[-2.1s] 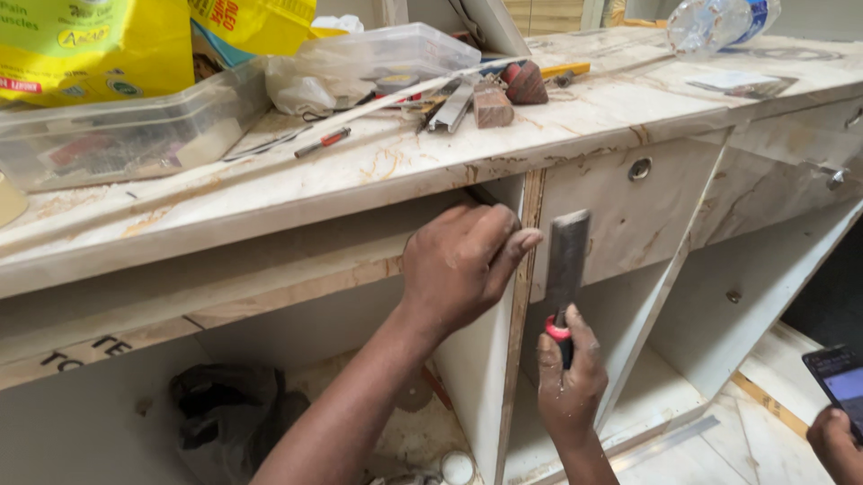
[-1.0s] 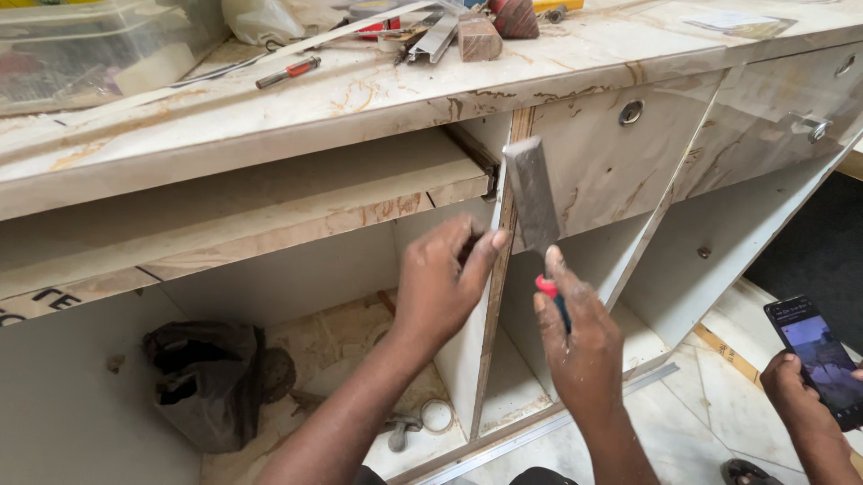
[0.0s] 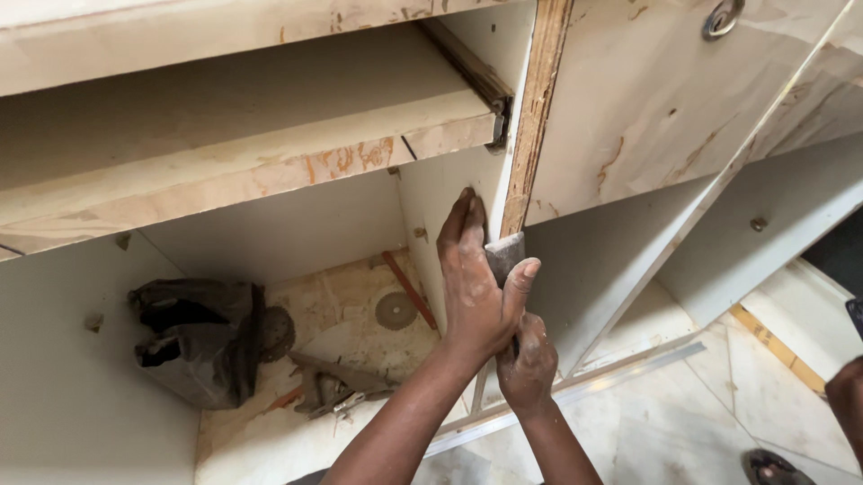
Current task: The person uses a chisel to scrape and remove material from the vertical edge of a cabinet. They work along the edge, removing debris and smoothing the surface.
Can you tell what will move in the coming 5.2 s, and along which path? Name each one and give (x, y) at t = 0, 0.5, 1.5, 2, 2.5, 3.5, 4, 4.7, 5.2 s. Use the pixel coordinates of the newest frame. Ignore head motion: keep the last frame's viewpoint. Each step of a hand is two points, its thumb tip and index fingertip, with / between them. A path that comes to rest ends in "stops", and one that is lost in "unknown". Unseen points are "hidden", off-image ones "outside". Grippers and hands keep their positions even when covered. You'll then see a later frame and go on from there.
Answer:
wide chisel with red and dark blue handle: (510, 280) (510, 279) (511, 258) (510, 272) (509, 272) (509, 264) (512, 271) (517, 241) (516, 236)
left hand: (535, 262)/(474, 206) (538, 262)/(477, 200) (536, 261)/(482, 210) (536, 263)/(472, 185) (540, 261)/(475, 189) (543, 253)/(503, 198) (539, 255)/(485, 196) (547, 232)/(499, 213) (552, 222)/(494, 202)
right hand: (500, 330)/(518, 314) (504, 327)/(516, 312) (511, 316)/(523, 303) (505, 325)/(520, 310) (503, 322)/(520, 309) (504, 320)/(520, 303) (507, 311)/(525, 298) (513, 304)/(533, 288) (513, 300)/(532, 282)

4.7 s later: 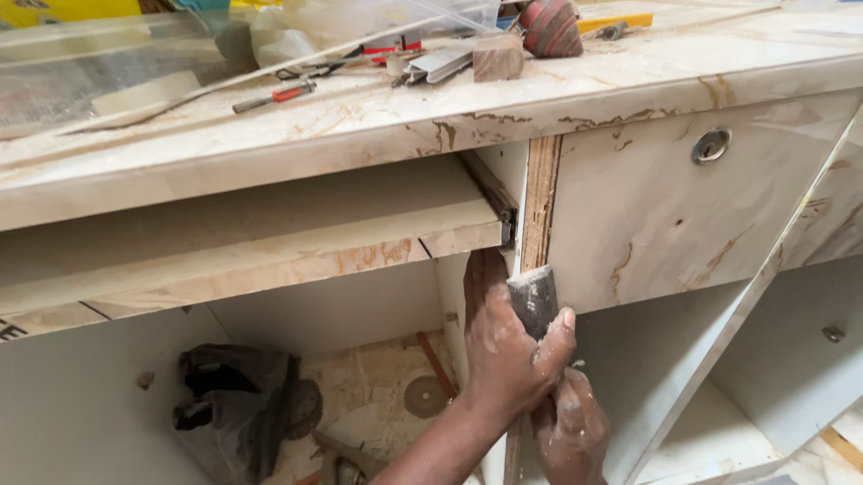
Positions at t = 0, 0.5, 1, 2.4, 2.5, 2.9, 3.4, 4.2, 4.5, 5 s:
wide chisel with red and dark blue handle: (539, 327) (537, 323) (536, 323) (547, 319) (551, 356) (521, 438) (527, 439) (531, 420) (535, 426) (534, 426)
left hand: (564, 322)/(521, 300) (568, 314)/(515, 290) (569, 312)/(520, 300) (554, 336)/(510, 372) (532, 375)/(467, 280) (556, 449)/(483, 361) (545, 421)/(479, 361) (548, 407)/(484, 347) stops
right hand: (538, 391)/(557, 376) (538, 387)/(553, 370) (532, 383)/(554, 367) (543, 375)/(566, 352) (543, 398)/(567, 370) (518, 469)/(531, 460) (521, 474)/(532, 452) (528, 448)/(543, 417) (538, 458)/(549, 439) (538, 462)/(556, 438)

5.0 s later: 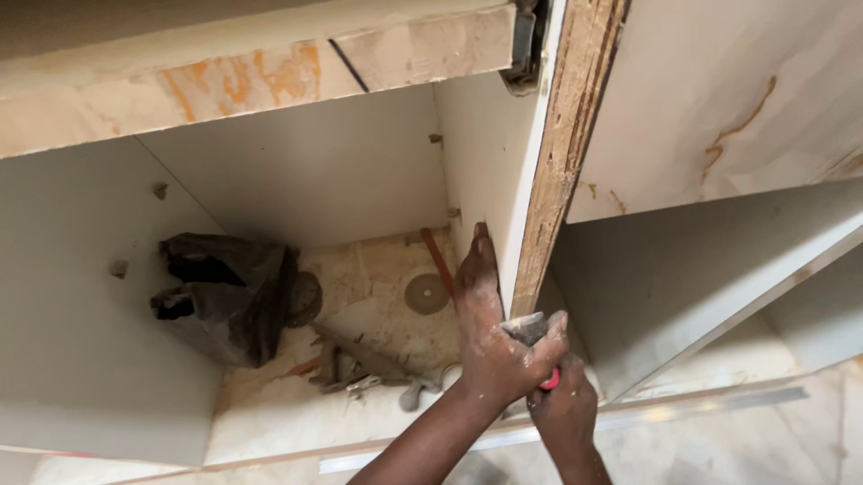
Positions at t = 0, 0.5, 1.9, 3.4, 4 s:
left hand: (556, 323)/(481, 241) (556, 317)/(482, 236) (557, 315)/(480, 237) (563, 295)/(478, 218) (562, 292)/(480, 215)

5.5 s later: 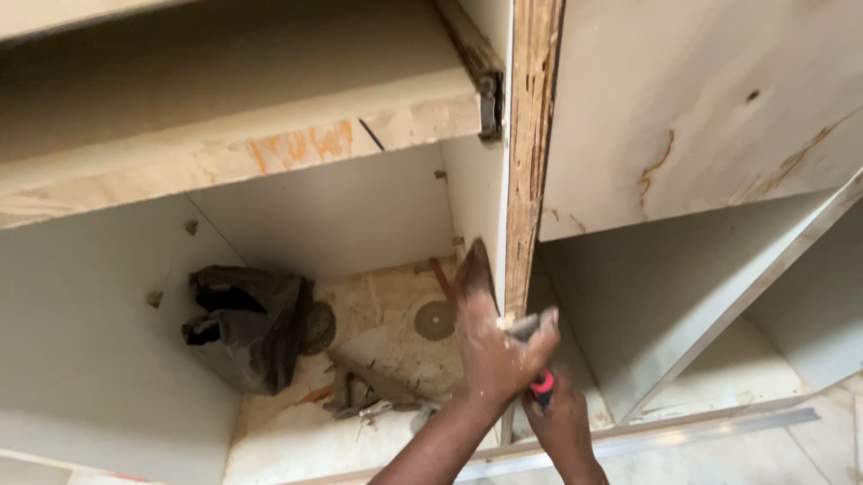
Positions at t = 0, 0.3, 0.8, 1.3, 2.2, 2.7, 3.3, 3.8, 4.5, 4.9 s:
wide chisel with red and dark blue handle: (530, 349) (533, 338) (528, 347) (532, 345) (530, 342) (529, 346) (530, 343) (529, 348) (529, 334) (532, 327)
left hand: (551, 311)/(476, 249) (555, 309)/(476, 243) (544, 313)/(471, 244) (548, 317)/(475, 245) (548, 302)/(468, 232) (544, 321)/(474, 248) (546, 319)/(469, 248) (547, 322)/(470, 243) (546, 305)/(466, 228) (552, 301)/(465, 219)

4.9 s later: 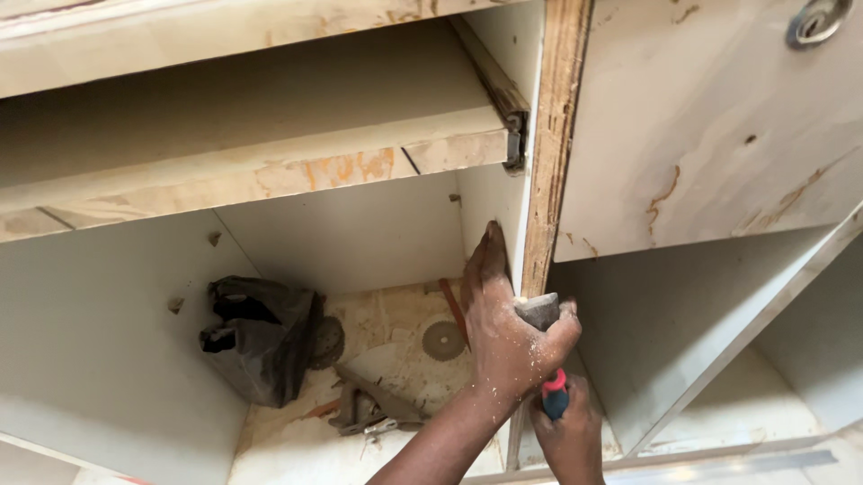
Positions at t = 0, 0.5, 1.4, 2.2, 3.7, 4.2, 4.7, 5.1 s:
wide chisel with red and dark blue handle: (545, 338) (544, 343) (550, 352) (599, 432) (497, 465) (509, 425) (515, 420) (523, 415)
left hand: (566, 311)/(486, 233) (568, 312)/(490, 231) (580, 323)/(502, 241) (535, 421)/(507, 390) outside/(483, 463) (499, 421)/(483, 410) (504, 411)/(486, 404) (512, 411)/(487, 407)
right hand: (535, 399)/(559, 381) (533, 398)/(557, 374) (542, 407)/(563, 384) (586, 446)/(605, 437) (479, 463)/(483, 465) (508, 446)/(515, 441) (505, 449)/(522, 425) (512, 444)/(534, 434)

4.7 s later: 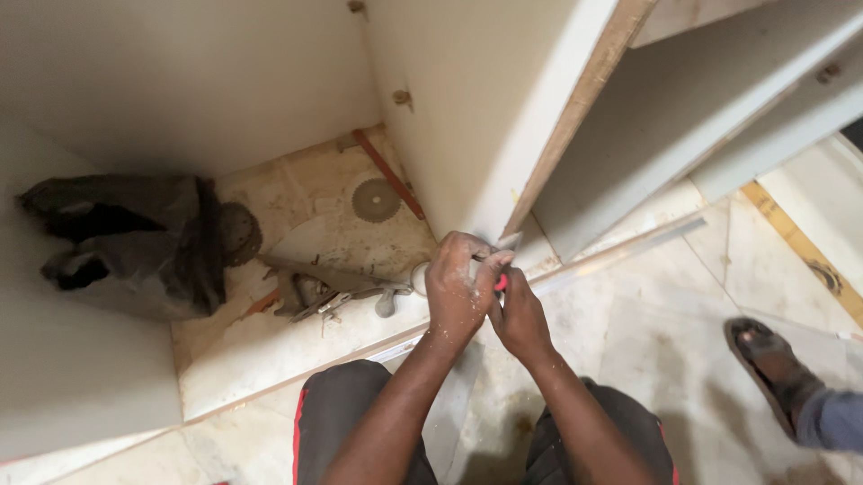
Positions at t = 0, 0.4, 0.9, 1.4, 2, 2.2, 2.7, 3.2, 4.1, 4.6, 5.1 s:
wide chisel with red and dark blue handle: (503, 264) (510, 257) (510, 261) (507, 259) (513, 253) (512, 258) (521, 243) (517, 248) (523, 249) (519, 251) (505, 251)
left hand: (506, 255)/(484, 255) (515, 254)/(488, 257) (538, 249)/(466, 195) (535, 245)/(466, 195) (539, 244)/(475, 192) (543, 241)/(476, 189) (550, 237)/(486, 183) (555, 229)/(482, 173) (547, 225)/(483, 174) (548, 229)/(485, 183) (540, 227)/(480, 196)
right hand: (487, 296)/(498, 269) (492, 289)/(510, 273) (493, 285)/(505, 258) (495, 287)/(513, 252) (508, 293)/(519, 263) (507, 287)/(519, 261) (506, 291)/(528, 265) (506, 286)/(522, 266) (502, 294)/(520, 261) (505, 292)/(519, 271) (507, 293)/(520, 278)

